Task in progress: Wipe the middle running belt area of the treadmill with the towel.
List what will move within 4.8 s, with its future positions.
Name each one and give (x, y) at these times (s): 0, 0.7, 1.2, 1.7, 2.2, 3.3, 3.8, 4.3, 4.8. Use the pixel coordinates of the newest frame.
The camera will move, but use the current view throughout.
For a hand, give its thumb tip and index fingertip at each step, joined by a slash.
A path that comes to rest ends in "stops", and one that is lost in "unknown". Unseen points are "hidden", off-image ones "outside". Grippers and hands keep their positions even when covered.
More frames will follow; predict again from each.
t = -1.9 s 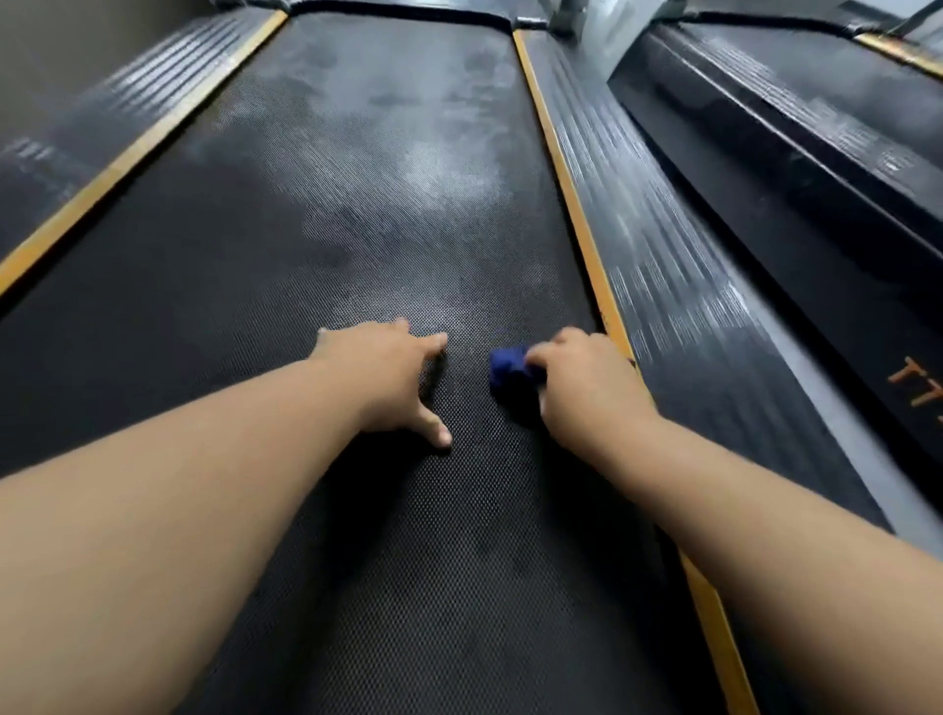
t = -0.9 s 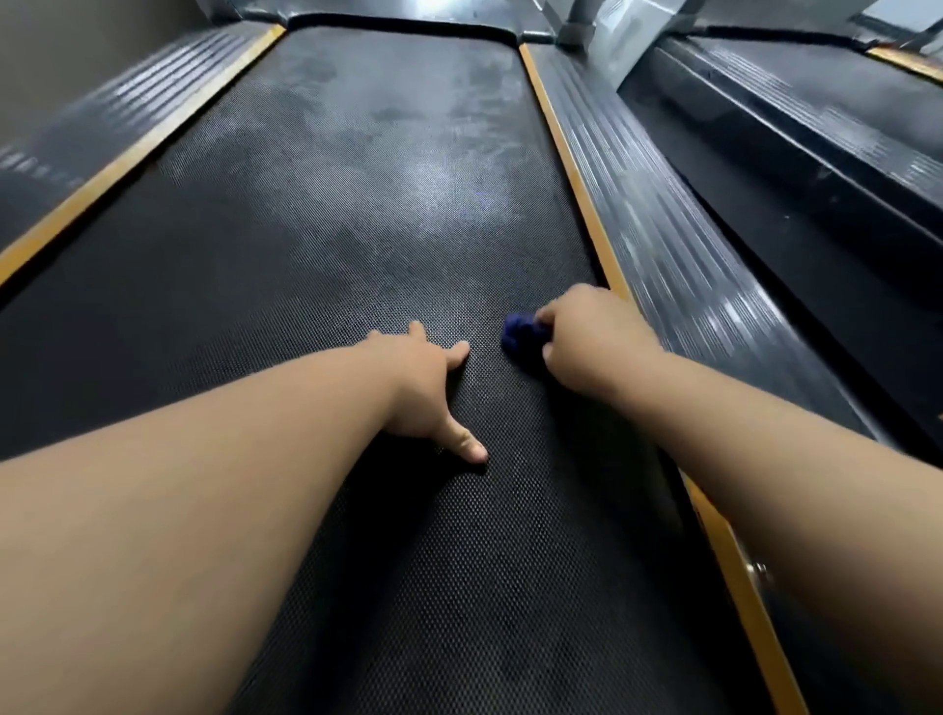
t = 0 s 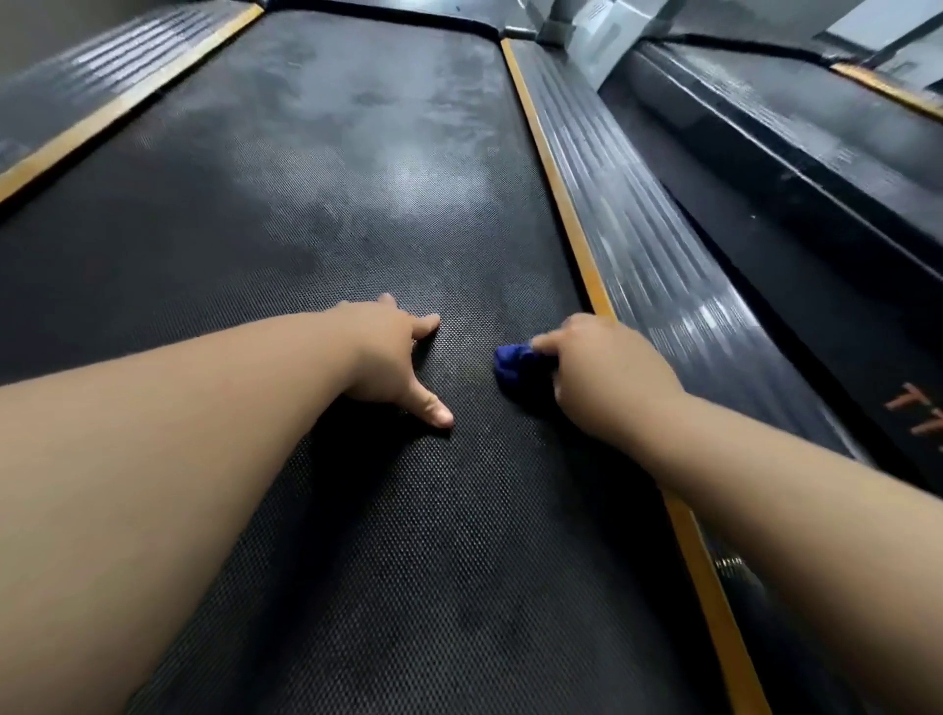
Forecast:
blue towel: (520, 366) (534, 358) (553, 475) (530, 502) (497, 520) (487, 364) (501, 301) (503, 378) (513, 443)
left hand: (454, 429)/(438, 311) (463, 434)/(428, 326) (450, 486)/(424, 390) (432, 516)/(418, 391) (401, 493)/(404, 384) (414, 453)/(409, 340) (415, 448)/(411, 318) (412, 439)/(409, 316) (381, 587)/(366, 437)
right hand: (552, 357)/(530, 346) (568, 362)/(545, 353) (598, 474)/(555, 449) (570, 500)/(532, 468) (506, 550)/(502, 518) (515, 359)/(504, 345) (526, 302)/(510, 291) (524, 383)/(493, 352) (547, 445)/(517, 416)

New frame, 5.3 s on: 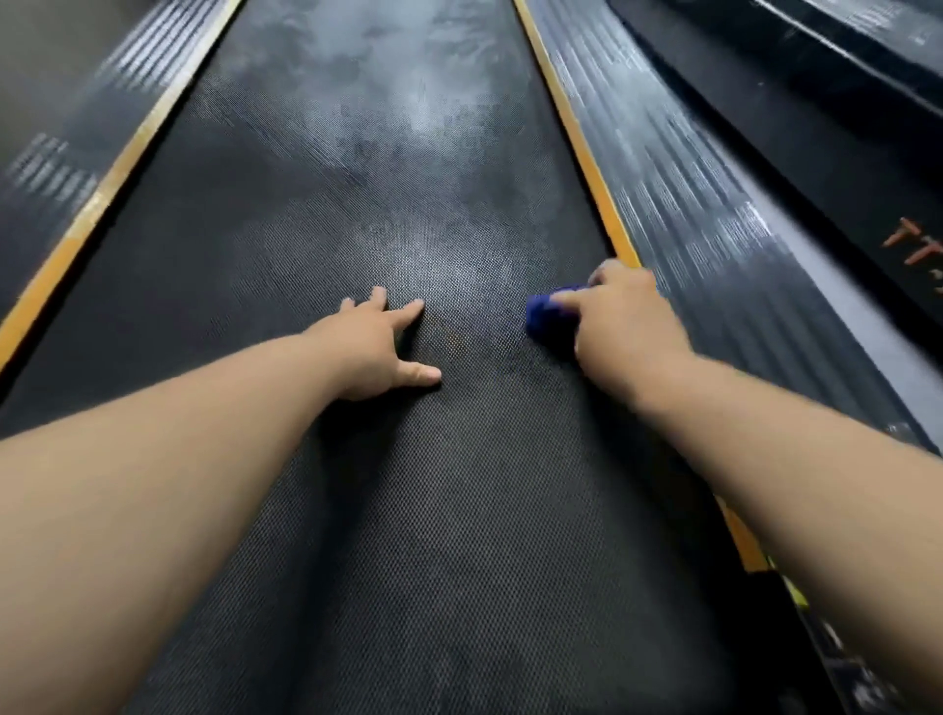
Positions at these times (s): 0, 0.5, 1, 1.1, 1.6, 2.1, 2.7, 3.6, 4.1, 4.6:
blue towel: (550, 317) (599, 372) (659, 502) (671, 505) (601, 526) (504, 532) (430, 406) (399, 419) (480, 341) (456, 306)
left hand: (441, 380)/(421, 302) (493, 418)/(478, 359) (633, 469)/(632, 401) (680, 591)/(685, 513) (606, 555)/(575, 530) (519, 549)/(522, 526) (439, 409)/(439, 395) (402, 420)/(414, 395) (483, 337)/(483, 317) (465, 301)/(466, 287)
right hand: (570, 312)/(542, 296) (634, 385)/(621, 349) (729, 430)/(716, 399) (720, 465)/(703, 420) (732, 458)/(709, 426) (702, 481)/(690, 434) (630, 483)/(611, 427) stops

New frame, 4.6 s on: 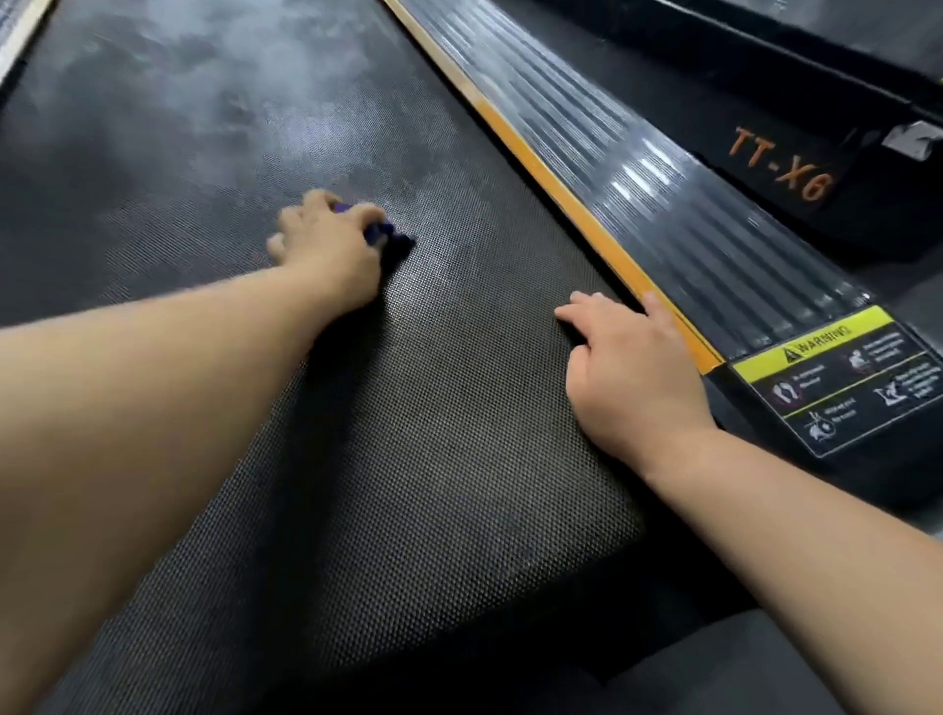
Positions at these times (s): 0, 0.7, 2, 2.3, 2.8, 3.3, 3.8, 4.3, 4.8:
blue towel: (382, 234) (337, 398) (267, 370) (113, 495) (161, 382) (169, 353) (145, 350) (94, 353) (53, 384)
left hand: (389, 226)/(387, 217) (337, 429)/(364, 405) (3, 457)/(33, 399) outside outside outside outside outside outside
right hand: (584, 341)/(555, 299) (481, 347)/(456, 304) (258, 345)/(256, 342) (101, 501)/(109, 477) (115, 401)/(158, 380) (129, 367)/(163, 346) (102, 364)/(135, 340) (49, 378)/(71, 346) (36, 406)/(7, 394)

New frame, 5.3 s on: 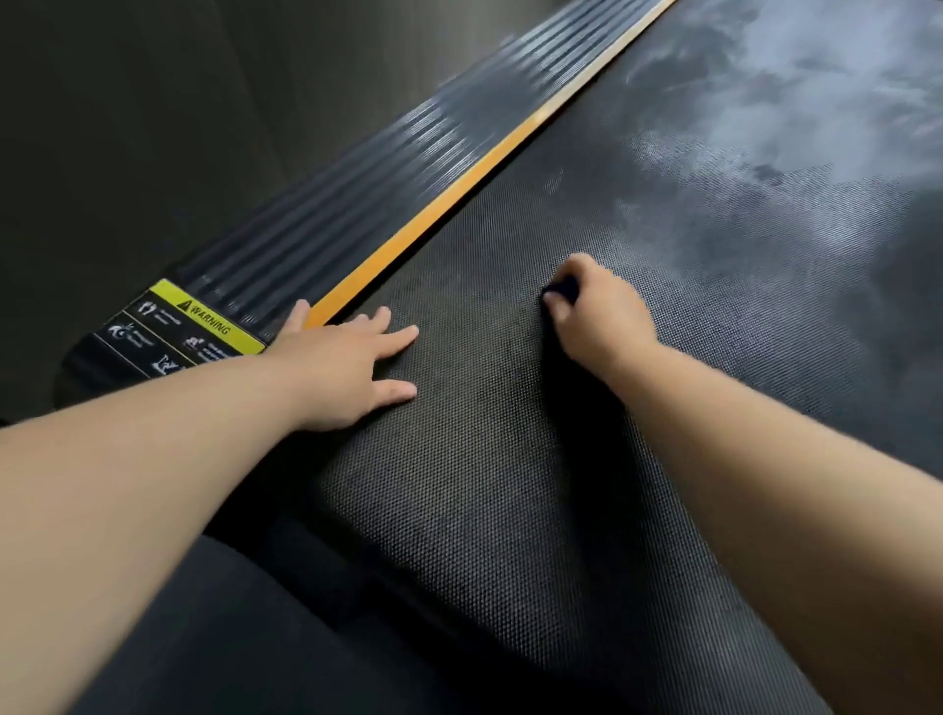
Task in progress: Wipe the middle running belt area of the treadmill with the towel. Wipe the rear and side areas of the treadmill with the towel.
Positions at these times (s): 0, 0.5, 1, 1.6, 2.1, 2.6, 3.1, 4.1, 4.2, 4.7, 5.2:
blue towel: (563, 289) (547, 286) (524, 305) (434, 344) (435, 331) (451, 313) (464, 286) (468, 227) (477, 230) (447, 250) (471, 219)
left hand: (417, 381)/(420, 319) (418, 377)/(419, 316) (397, 350)/(381, 269) (368, 347)/(328, 261) (368, 348)/(325, 259) (341, 288)/(345, 251) (341, 267)/(364, 251) stops
right hand: (547, 290)/(550, 280) (537, 283)/(530, 280) (507, 305)/(501, 300) (420, 356)/(413, 343) (414, 334)/(410, 326) (438, 315)/(429, 301) (455, 284)/(443, 269) (468, 224)/(474, 208) (478, 222)/(485, 210) (442, 253)/(438, 229) (467, 216)/(461, 205)

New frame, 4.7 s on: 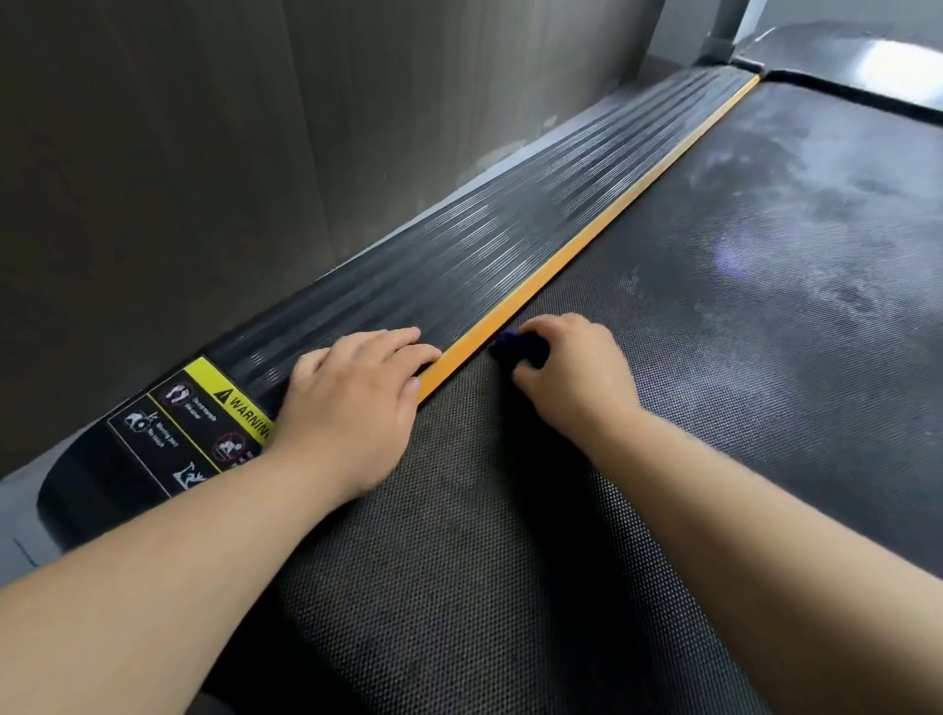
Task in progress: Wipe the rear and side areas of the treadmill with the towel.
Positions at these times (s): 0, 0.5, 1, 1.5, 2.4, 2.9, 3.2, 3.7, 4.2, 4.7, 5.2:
blue towel: (519, 348) (544, 314) (501, 352) (471, 384) (459, 400) (452, 449) (479, 490) (480, 538) (550, 605) (527, 560) (488, 527)
left hand: (413, 371)/(437, 339) (412, 370)/(436, 340) (411, 372)/(436, 346) (411, 375)/(436, 345) (400, 361)/(437, 340) (409, 361)/(436, 328) (447, 370)/(438, 321) (501, 564)/(468, 499) (541, 662)/(550, 609) (507, 601)/(546, 570) (481, 552)/(520, 526)
right hand: (519, 355)/(514, 326) (546, 314)/(537, 300) (503, 350)/(490, 339) (469, 388)/(459, 379) (446, 402)/(438, 380) (424, 452)/(425, 410) (565, 590)/(618, 501) (703, 605)/(727, 558) (792, 620)/(784, 579) (858, 683)/(850, 624) (848, 675)/(838, 635)

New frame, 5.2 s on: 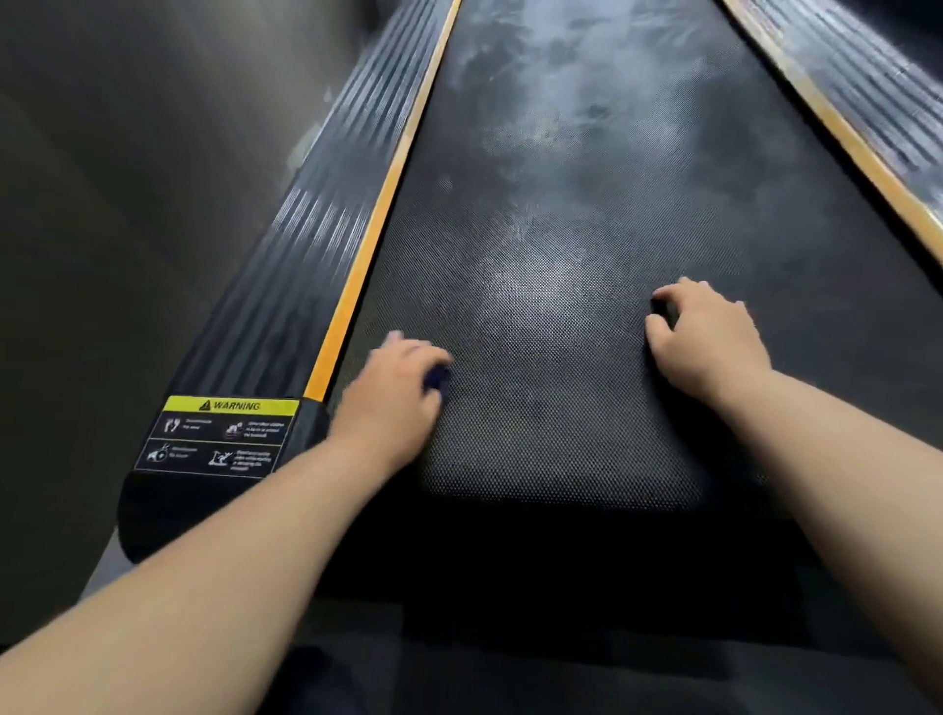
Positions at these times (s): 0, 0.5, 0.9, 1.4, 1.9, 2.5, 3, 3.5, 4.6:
blue towel: (435, 376) (430, 332) (456, 304) (493, 307) (579, 342) (668, 438) (717, 450) (783, 445) (897, 365)
left hand: (436, 387)/(451, 360) (419, 331)/(428, 306) (441, 307)/(469, 270) (483, 317)/(500, 265) (570, 354)/(601, 319) (654, 461)/(708, 425) (708, 466)/(758, 421) (815, 469)/(802, 418) (912, 380)/(903, 353)
right hand: (654, 315)/(650, 303) (664, 307)/(647, 287) (665, 297)/(642, 283) (678, 296)/(654, 278) (820, 352)/(796, 326) (838, 368)/(819, 336) (840, 366)/(811, 345) (923, 349)/(885, 320) outside

